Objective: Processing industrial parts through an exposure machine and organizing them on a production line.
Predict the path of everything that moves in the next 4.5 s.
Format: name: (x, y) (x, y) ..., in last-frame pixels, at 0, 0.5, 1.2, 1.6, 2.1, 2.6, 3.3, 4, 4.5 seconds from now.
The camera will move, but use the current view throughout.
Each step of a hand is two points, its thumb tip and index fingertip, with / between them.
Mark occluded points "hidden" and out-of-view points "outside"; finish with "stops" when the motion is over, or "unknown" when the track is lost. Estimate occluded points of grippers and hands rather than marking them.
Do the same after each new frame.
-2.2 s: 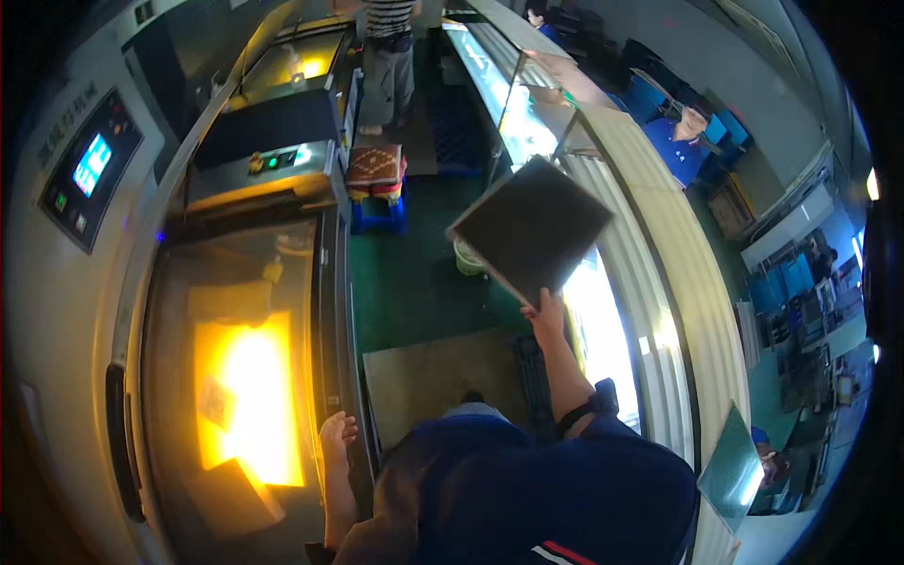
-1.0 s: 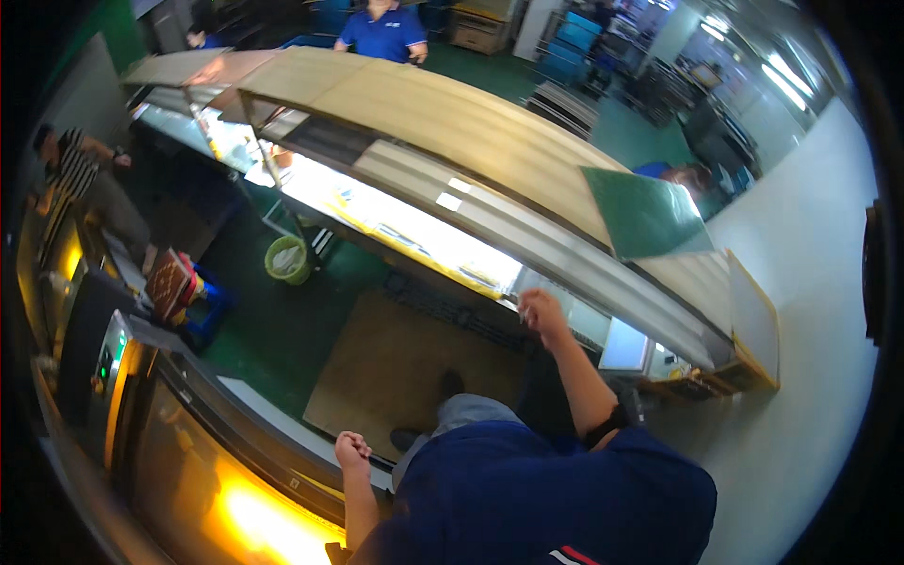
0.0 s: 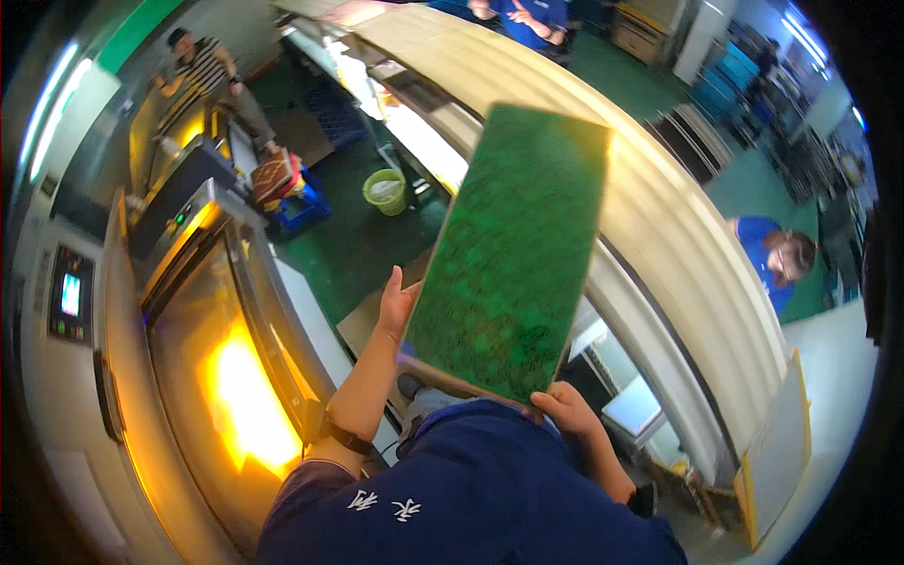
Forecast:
long green circuit board with ring pattern: (511, 254) (300, 364) (269, 488) (272, 490) (259, 496) stops
metal-framed clear lid with black handle: (124, 381) (124, 381) (124, 381) (185, 529) (210, 464) (232, 430) (234, 419) stops
left hand: (401, 267)/(442, 274) (307, 409)/(309, 397) (322, 470)/(299, 476) (310, 461)/(291, 467) (315, 434)/(308, 440) (319, 445)/(318, 440) (298, 463)/(287, 476) (293, 430)/(285, 463) (289, 414)/(280, 454)
right hand: (532, 398)/(526, 412) (429, 369)/(428, 374) (279, 403)/(283, 406) (116, 380)/(95, 380) (240, 370)/(232, 354) (334, 366)/(327, 355) (344, 333)/(331, 329) (357, 307)/(357, 304) (343, 288)/(342, 287)

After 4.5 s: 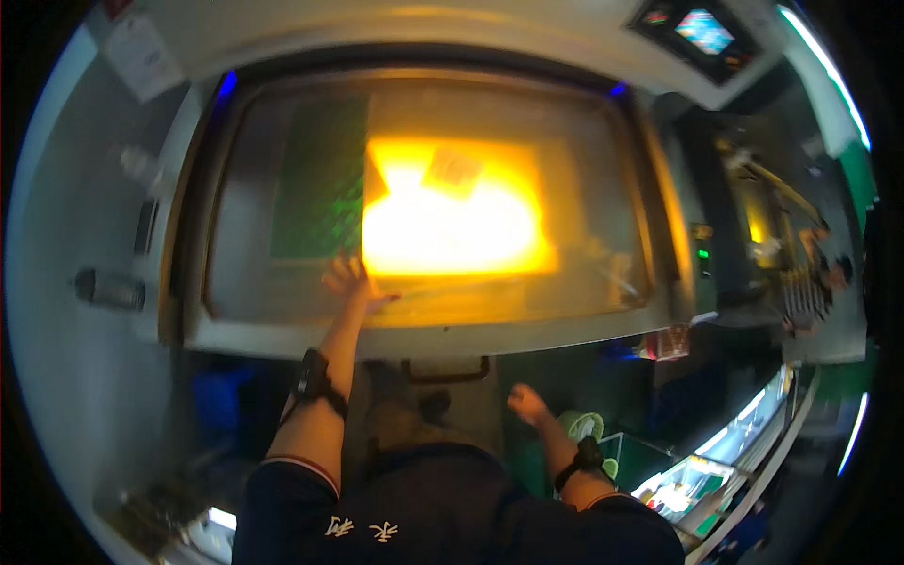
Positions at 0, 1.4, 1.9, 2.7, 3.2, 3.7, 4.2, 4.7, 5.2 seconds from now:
yellow squeegee with blue edge: hidden (529, 424) (582, 359) (326, 225) (331, 109) (320, 196) (339, 333) (328, 169) (335, 111)
left hand: (400, 299)/(358, 251) (371, 293)/(336, 253) (409, 318)/(391, 258) (279, 237)/(291, 209) (288, 123)/(301, 106) (274, 207)/(281, 189) (289, 354)/(299, 320) (283, 183)/(298, 157) (291, 117)/(302, 100)
right hand: (508, 401)/(511, 393) (519, 469)/(517, 471) (579, 428)/(584, 411) (386, 231)/(364, 210) (381, 108)/(363, 96) (380, 199)/(361, 186) (395, 341)/(377, 320) (387, 168)/(364, 151) (388, 118)/(367, 103)

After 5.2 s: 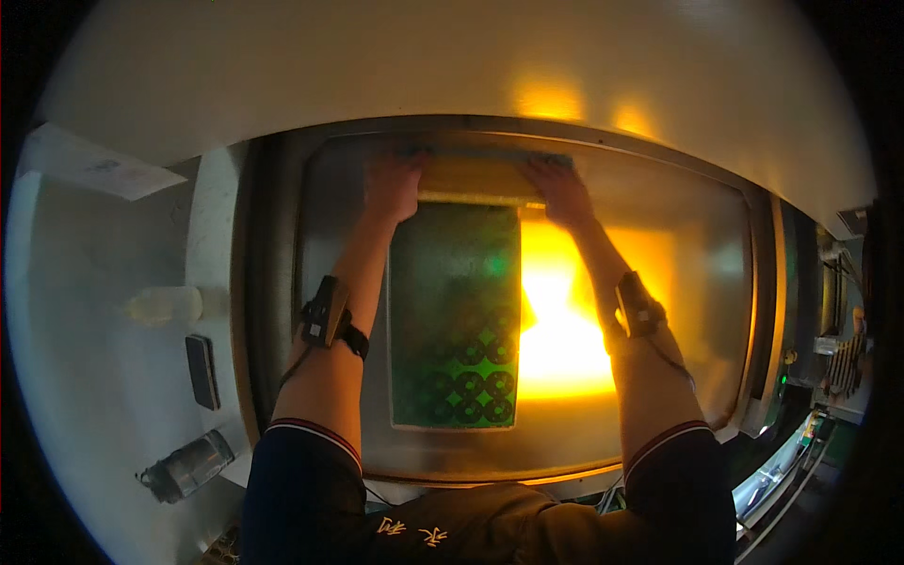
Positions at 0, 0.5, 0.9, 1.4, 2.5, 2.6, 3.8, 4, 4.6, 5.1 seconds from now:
yellow squeegee with blue edge: (477, 175) (490, 462) (566, 449) (620, 437) (497, 231) (520, 237) (576, 440) (572, 416) (550, 418) hidden
metal-framed clear lid with black handle: hidden hidden hidden hidden hidden hidden (585, 253) (585, 253) (585, 253) (609, 360)
left hand: (409, 176)/(426, 150) (420, 478)/(444, 452) (498, 488)/(518, 461) (578, 462)/(585, 432) (473, 277)/(463, 248) (484, 281)/(475, 251) (538, 462)/(551, 439) (535, 430)/(548, 409) (547, 402)/(551, 390) (514, 487)/(552, 485)
right hand: (549, 194)/(522, 165) (537, 479)/(529, 458) (713, 382)/(722, 369) (764, 376)/(765, 376) (560, 523)/(558, 520) (557, 523)/(555, 521) (649, 485)/(643, 487) (639, 504)/(632, 505) (626, 518)/(619, 519) (647, 511)/(643, 512)

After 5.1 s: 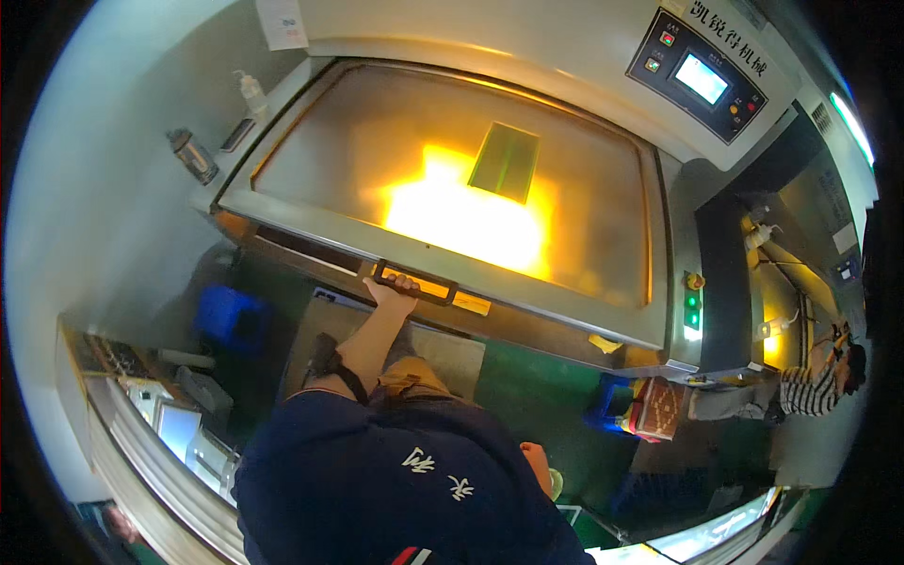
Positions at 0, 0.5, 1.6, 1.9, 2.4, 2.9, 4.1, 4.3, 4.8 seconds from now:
metal-framed clear lid with black handle: (459, 191) (457, 159) (504, 66) stops
small green circuit board with center stripe: (504, 162) (504, 162) (504, 162) (504, 162) (485, 184) (541, 563) outside stops
left hand: (365, 278)/(394, 277) (328, 188)/(364, 186) (465, 257)/(469, 223) (436, 260)/(448, 232) (419, 258)/(435, 239) (418, 247)/(420, 252) (403, 325)/(399, 327) (378, 321)/(375, 323) (369, 328)/(366, 330)
right hand: (523, 454)/(517, 455) (512, 453)/(507, 454) (511, 271)/(517, 268) (519, 266)/(508, 271) (474, 269)/(467, 286) (485, 526)/(477, 512) (397, 453)/(401, 450) (365, 433)/(368, 432) (332, 400)/(330, 397)

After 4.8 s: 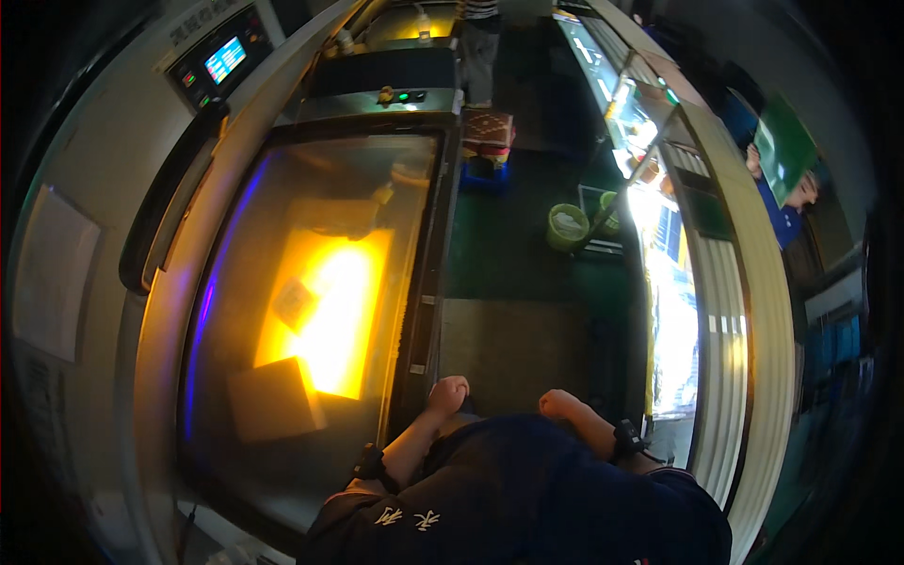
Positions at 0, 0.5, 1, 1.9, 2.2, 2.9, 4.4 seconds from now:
metal-framed clear lid with black handle: (177, 268) (177, 268) (177, 268) (177, 268) (177, 268) (177, 268) (295, 296)
wide bright green circuit board: (784, 147) (784, 147) (784, 147) (720, 128) (617, 58) (331, 240) (287, 267)
left hand: (462, 388)/(464, 391) (483, 421)/(484, 426) (469, 362)/(471, 369) (466, 318)/(471, 323) (477, 313)/(479, 321) (404, 373)/(412, 368) (373, 386)/(406, 372)
right hand: (542, 410)/(540, 413) (549, 456)/(545, 457) (556, 379)/(552, 383) (689, 156)/(687, 153) (594, 150)/(587, 143) (399, 236)/(394, 233) (473, 205)/(478, 211)

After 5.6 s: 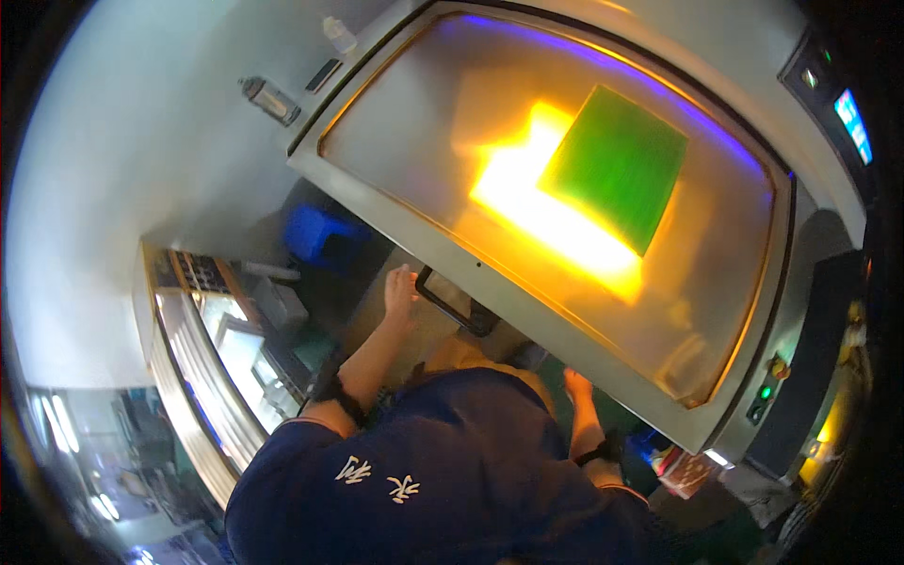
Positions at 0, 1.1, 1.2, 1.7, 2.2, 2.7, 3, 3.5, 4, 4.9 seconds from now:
yellow squeegee with blue edge: hidden (537, 366) (546, 384) (599, 514) (592, 344) (620, 160) (635, 100) (606, 194) (569, 309) (657, 129)
metal-framed clear lid with black handle: (544, 198) (554, 175) stops
left hand: (405, 264)/(413, 273) (490, 256)/(519, 235) (491, 255)/(520, 235) (492, 238)/(520, 213) (533, 348)/(583, 323) (572, 137)/(597, 128) (592, 75)/(615, 68) (566, 164)/(584, 160) (515, 287)/(552, 267) (628, 105)/(642, 97)
right hand: (563, 372)/(559, 372) (544, 375)/(548, 370) (543, 393)/(545, 385) (534, 524)/(543, 519) (640, 400)/(638, 375) (674, 192)/(667, 167) (685, 129)/(675, 103) (660, 223)/(656, 206) (627, 352)/(630, 317) (702, 167)/(699, 139)

